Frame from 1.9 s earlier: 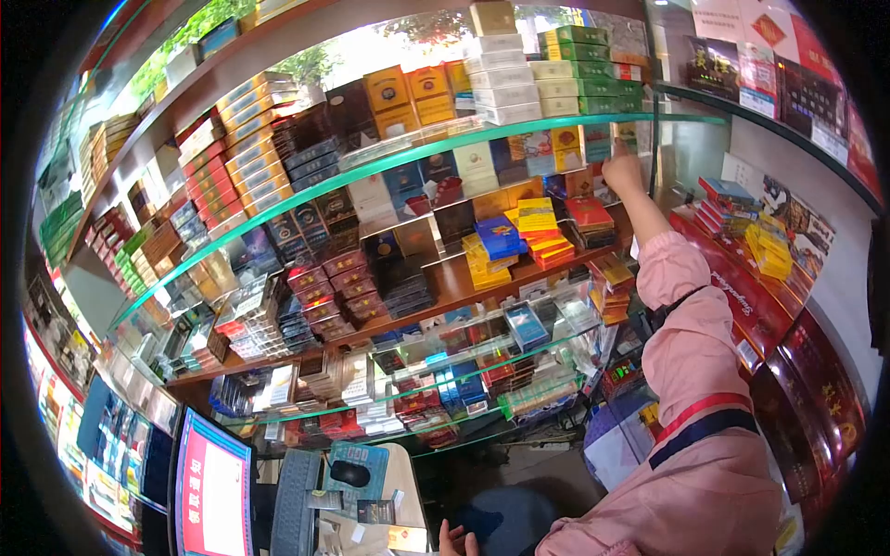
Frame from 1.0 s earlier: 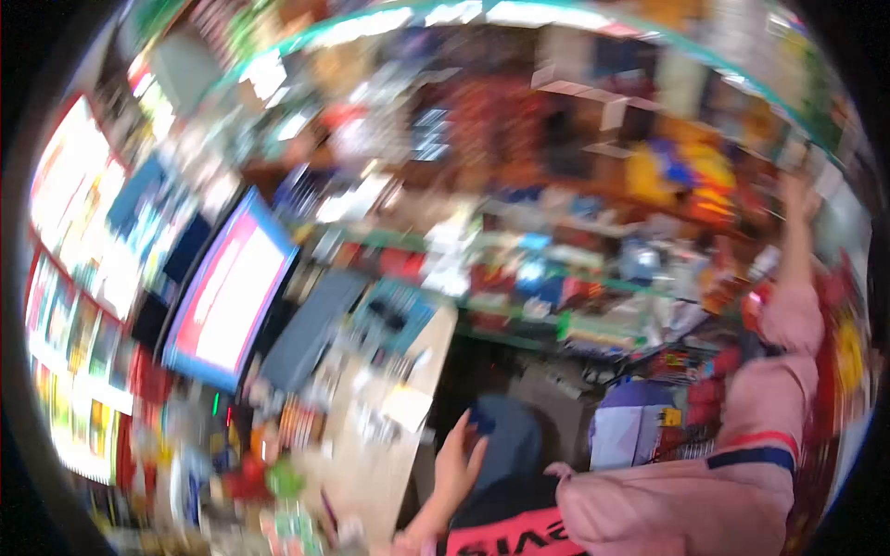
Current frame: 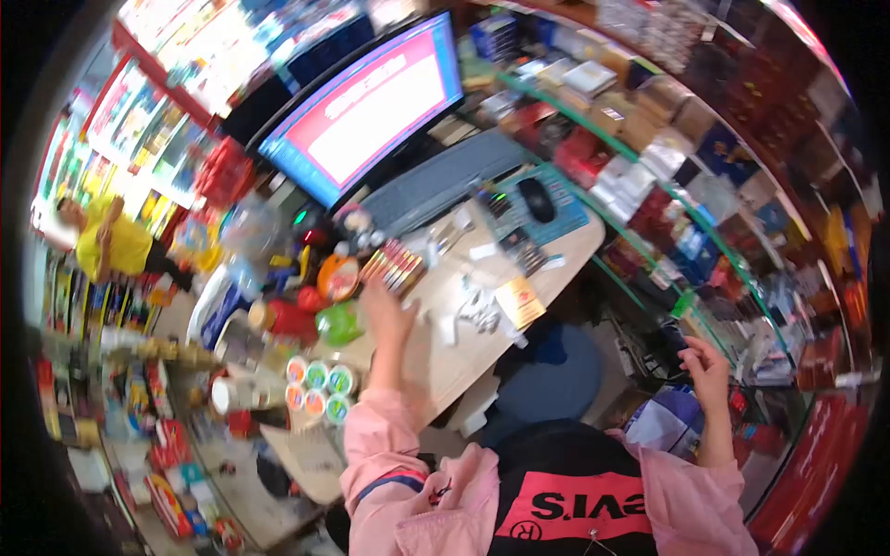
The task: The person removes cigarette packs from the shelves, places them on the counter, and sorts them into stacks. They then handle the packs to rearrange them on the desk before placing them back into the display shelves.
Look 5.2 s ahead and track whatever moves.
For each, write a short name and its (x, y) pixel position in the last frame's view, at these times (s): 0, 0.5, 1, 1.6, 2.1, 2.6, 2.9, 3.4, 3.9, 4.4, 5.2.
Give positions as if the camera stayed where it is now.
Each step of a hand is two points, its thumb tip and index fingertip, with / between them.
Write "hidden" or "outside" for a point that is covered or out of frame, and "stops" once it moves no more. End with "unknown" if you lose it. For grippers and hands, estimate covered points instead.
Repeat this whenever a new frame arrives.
stack of dark red cigarette packs: (394, 267) (397, 271) (465, 296) (778, 266) (788, 288) stops
stack of pale grey-green cigarette packs: (364, 447) (364, 447) (364, 447) (364, 447) (364, 447) (364, 447) (364, 447) (364, 447) (364, 447) (365, 441) (558, 343)
small stack of teal-blue cigarette packs: (785, 298) (785, 298) (785, 298) (789, 299) (798, 316) stops
left hand: (412, 301)/(381, 276) (397, 297)/(371, 263) (462, 320)/(448, 289) (785, 278)/(767, 275) (804, 285)/(785, 288) (804, 289)/(789, 296) (761, 326)/(756, 313) (494, 373)/(483, 359) (429, 437)/(404, 429) (391, 449)/(341, 451) (556, 377)/(544, 334)
right hand: (688, 354)/(687, 340) (694, 370)/(698, 356) (671, 357)/(676, 339) (776, 310)/(799, 307) (782, 327)/(800, 325) (781, 331)/(799, 329) (780, 344)/(797, 335) (631, 359)/(634, 342) (521, 292)/(524, 272) (529, 308)/(532, 289) (584, 394)/(590, 327)

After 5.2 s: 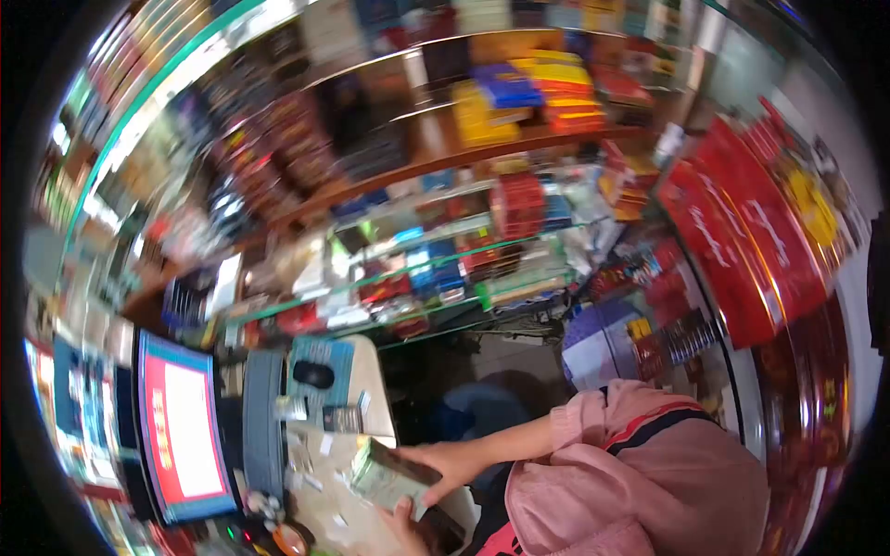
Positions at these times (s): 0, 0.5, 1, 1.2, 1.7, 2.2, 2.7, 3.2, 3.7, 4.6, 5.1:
stack of pale grey-green cigarette packs: (392, 480) (527, 321) (557, 284) (574, 276) (611, 200) (601, 186) (602, 187) (591, 182) (574, 185) stops
single pale green cigarette pack: hidden (595, 195) (617, 198) (641, 210) (645, 217) (632, 223) (628, 216) (615, 206) (615, 203) (600, 191) (604, 202)
left hand: (407, 508)/(380, 483) (532, 340)/(517, 312) (544, 294)/(560, 281) (570, 282)/(574, 274) (621, 202)/(602, 208) (600, 189)/(592, 198) (602, 194)/(592, 199) (589, 190)/(582, 202) (559, 223)/(540, 220) (515, 244)/(496, 210) (513, 245)/(495, 213)
right hand: (431, 503)/(394, 452) (603, 234)/(607, 206) (619, 216)/(623, 203) (650, 239)/(658, 230) (651, 256)/(661, 248) (630, 245)/(640, 233) (624, 225)/(636, 220) (612, 226)/(621, 218) (613, 223)/(622, 215) (606, 219)/(612, 208) (612, 228)/(615, 209)

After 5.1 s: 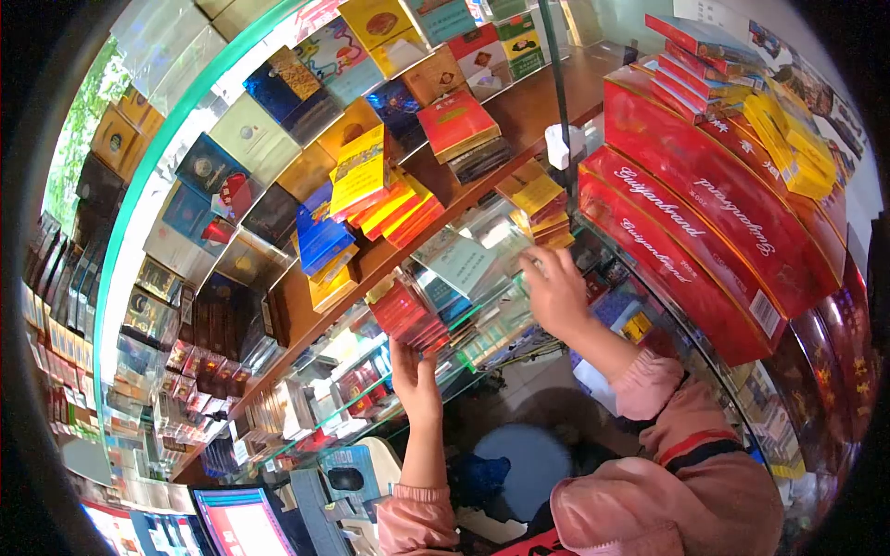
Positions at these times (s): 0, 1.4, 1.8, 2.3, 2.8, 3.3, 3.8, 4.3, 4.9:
stack of light blue cigarette packs with red sides: (701, 65) (701, 65) (701, 65) (693, 62) (685, 59) (686, 66) (457, 427) (449, 466) (472, 470)
left hand: (426, 355)/(401, 326) (510, 406)/(475, 375) (512, 454)/(488, 429) (506, 499)/(480, 480) (499, 510)/(474, 492) (504, 497)/(478, 476) (485, 523)/(465, 456) (429, 486)/(443, 460) (452, 487)/(459, 470)
right hand: (534, 279)/(528, 257) (529, 246)/(546, 210) (527, 270)/(541, 234) (669, 105)/outside (742, 96)/outside (739, 105)/(677, 44) (494, 484)/(407, 418) (562, 344)/(561, 256) (688, 97)/(678, 59)

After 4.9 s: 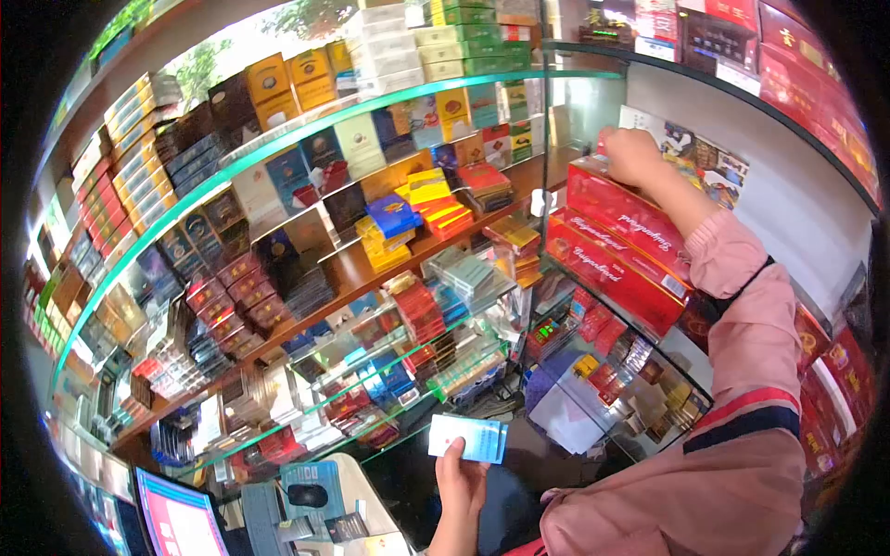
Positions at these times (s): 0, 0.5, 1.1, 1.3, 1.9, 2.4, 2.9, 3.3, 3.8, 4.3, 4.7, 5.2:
stack of light blue cigarette packs with red sides: (467, 439) (433, 431) (424, 468) (425, 486) (423, 514) (395, 550) (394, 541) (390, 485) (367, 357) (377, 327) (370, 330) (357, 399)
left hand: (456, 441)/(459, 431) (422, 459)/(421, 417) (421, 482)/(391, 457) (419, 491)/(393, 479) (443, 529)/(366, 539) outside/(380, 554) (391, 552)/(391, 536) (388, 497)/(372, 482) (361, 356)/(368, 356) (373, 320)/(377, 328) (365, 324)/(370, 330) (346, 409)/(352, 402)
right hand: (612, 168)/(609, 149) (465, 408)/(457, 362) (434, 487)/(418, 433) (432, 504)/(415, 456) (400, 506)/(394, 515) outside/(379, 533) outside/(379, 519) (405, 492)/(400, 462) (496, 423)/(485, 411) (514, 399)/(505, 391) (513, 394)/(504, 386) (495, 370)/(488, 350)

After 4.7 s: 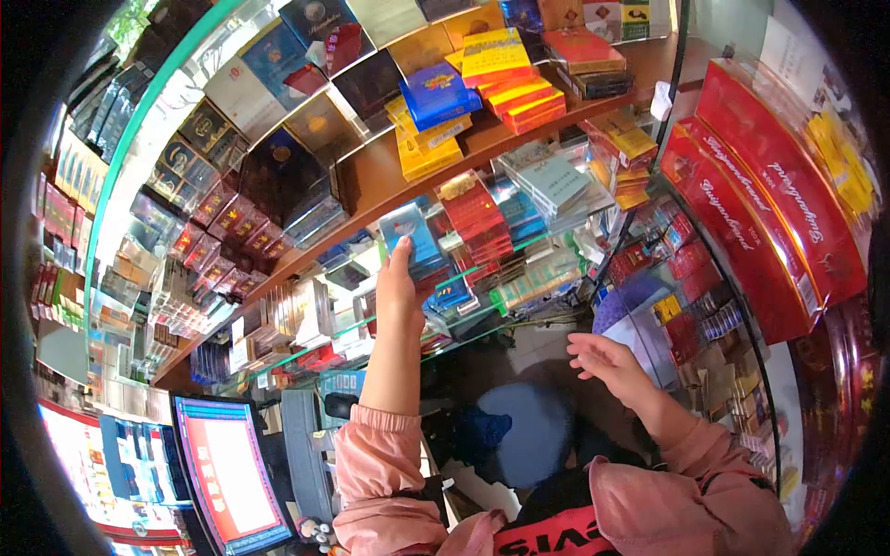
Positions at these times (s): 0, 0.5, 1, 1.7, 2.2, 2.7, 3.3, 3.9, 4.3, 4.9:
stack of light blue cigarette packs with red sides: (413, 245) (387, 337) (411, 475) (387, 549) (391, 555) stops
stack of yellow and red cigarette packs: (510, 79) (510, 79) (510, 79) (503, 54) (549, 15) (368, 298) (418, 504) (369, 524) (364, 528) (383, 508)
left hand: (403, 240)/(413, 245) (368, 355)/(382, 338) (393, 488)/(401, 470) outside/(382, 549) outside outside (408, 517)/(412, 495) (372, 533)/(355, 516) (373, 538)/(351, 516) (389, 516)/(376, 493)
right hand: (581, 357)/(573, 338) (566, 335)/(563, 302) (496, 115)/(481, 34) (522, 73)/(501, 28) (563, 31)/outside (415, 377)/(406, 298) (427, 523)/(413, 497) (382, 537)/(357, 503) (381, 549)/(344, 510) (398, 533)/(367, 487)

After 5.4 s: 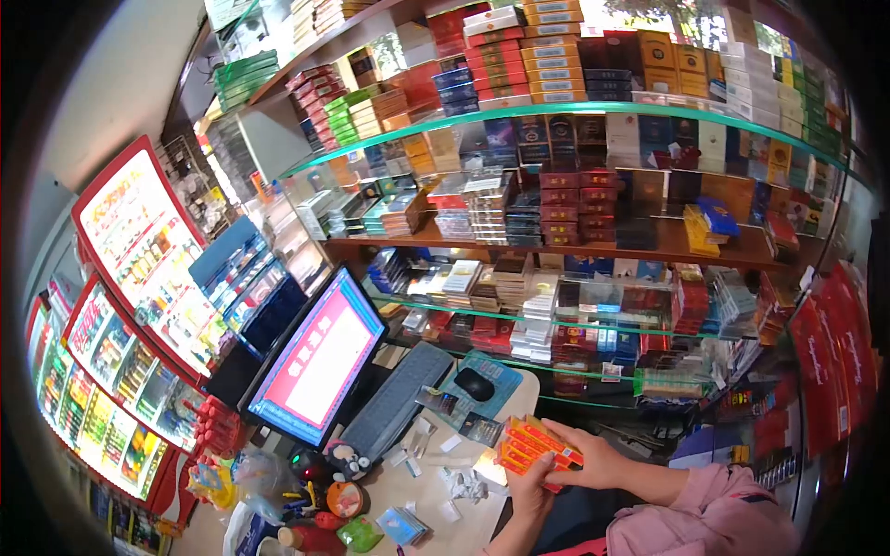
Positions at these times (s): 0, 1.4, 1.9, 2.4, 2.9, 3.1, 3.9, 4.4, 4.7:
stack of yellow and red cigarette packs: (538, 452) (541, 454) (536, 474) (531, 475) (533, 474) (532, 475) (534, 476) (535, 467) (536, 462)
left hand: (549, 458)/(519, 431) (516, 471)/(537, 434) (497, 482)/(532, 449) (496, 483)/(525, 453) (498, 483)/(532, 457) stops
right hand: (549, 481)/(549, 419) (551, 483)/(546, 433) (620, 315)/(611, 297) (621, 290)/(616, 277) (623, 288)/(624, 275) (625, 289)/(627, 276) (633, 293)/(637, 282) (637, 294)/(641, 285) (628, 299)/(631, 292)

